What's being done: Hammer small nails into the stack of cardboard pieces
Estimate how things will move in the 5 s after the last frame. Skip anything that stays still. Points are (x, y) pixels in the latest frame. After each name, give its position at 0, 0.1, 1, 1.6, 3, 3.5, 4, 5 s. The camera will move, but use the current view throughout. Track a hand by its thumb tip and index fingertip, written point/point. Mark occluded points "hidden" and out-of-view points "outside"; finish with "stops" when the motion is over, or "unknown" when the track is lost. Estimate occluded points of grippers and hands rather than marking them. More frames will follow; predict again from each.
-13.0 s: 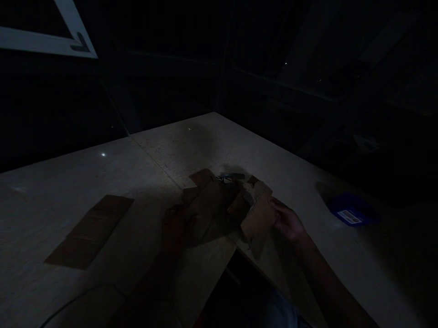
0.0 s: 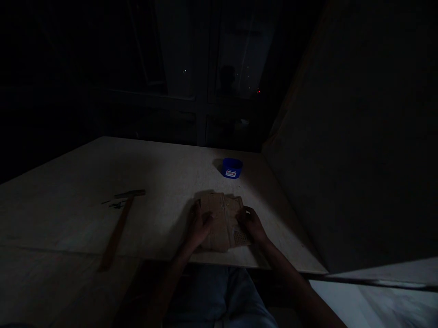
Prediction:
stack of brown cardboard pieces: (220, 220) (225, 219) (227, 220) stops
wooden-handled hammer: (119, 228) (119, 228) (119, 228) (119, 228) (119, 228) (121, 222) (132, 218) (269, 231)
right hand: (236, 215)/(240, 209) (242, 214)/(246, 207) (235, 216)/(237, 199) (241, 214)/(247, 197) (251, 213)/(246, 206) (250, 216)/(247, 209) (253, 216)/(249, 210) (259, 206)/(255, 203)

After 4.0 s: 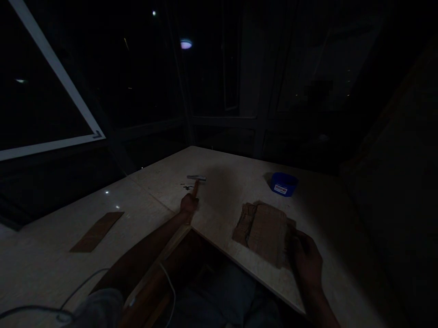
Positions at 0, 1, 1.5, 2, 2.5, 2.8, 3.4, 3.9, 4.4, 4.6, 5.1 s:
wooden-handled hammer: (193, 196) (306, 257) (324, 273) (320, 275) (317, 274) (317, 274) (327, 264) (323, 251) (324, 253) stops
bunch of small dark nails: (186, 187) (186, 187) (186, 187) (186, 187) (186, 187) (186, 187) (186, 187) (190, 184) (187, 195) (181, 202) (181, 201)
left hand: (198, 200)/(197, 200) (286, 255)/(289, 243) (279, 237)/(278, 226) (278, 242)/(278, 225) (272, 233)/(273, 219) (239, 207)/(242, 202) (187, 192)/(183, 190) (194, 182)/(190, 183) (189, 195)/(192, 194) (185, 202)/(188, 202) (174, 202)/(175, 203)
right hand: (295, 238)/(293, 231) (297, 221)/(295, 220) (314, 230)/(305, 229) (309, 232)/(301, 231) (305, 233)/(298, 228) (301, 235)/(297, 229) (318, 242)/(312, 233) (315, 246)/(314, 237) (316, 255)/(315, 245) (315, 253)/(312, 242) (313, 248)/(309, 241)

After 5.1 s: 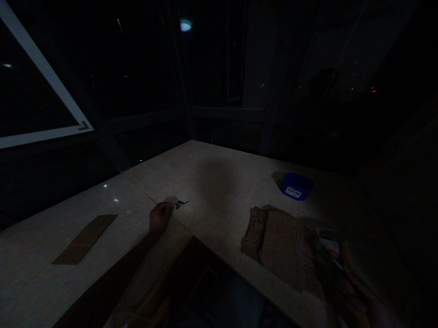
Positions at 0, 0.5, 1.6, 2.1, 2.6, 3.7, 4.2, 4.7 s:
wooden-handled hammer: (352, 279) (353, 281) (350, 287) (356, 309) (354, 311) (352, 302) (348, 296) (337, 285)
right hand: (342, 270)/(333, 258) (341, 273)/(334, 257) (341, 270)/(331, 257) (341, 267)/(333, 256) (339, 267)/(330, 254) (336, 262)/(325, 249) (335, 257)/(319, 250) (320, 249)/(310, 239)

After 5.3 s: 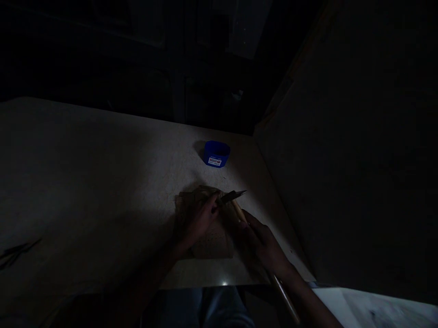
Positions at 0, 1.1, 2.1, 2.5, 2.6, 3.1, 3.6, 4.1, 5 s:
small nail: hidden hidden hidden hidden outside (35, 246) (203, 199) (217, 201) (217, 202)
right hand: (240, 222)/(230, 209) (250, 214)/(242, 208) (255, 217)/(247, 209) (253, 219)/(247, 209) (254, 219)/(247, 209) (253, 219)/(248, 211) (257, 216)/(250, 210) (254, 216)/(246, 209) (254, 216)/(247, 210)

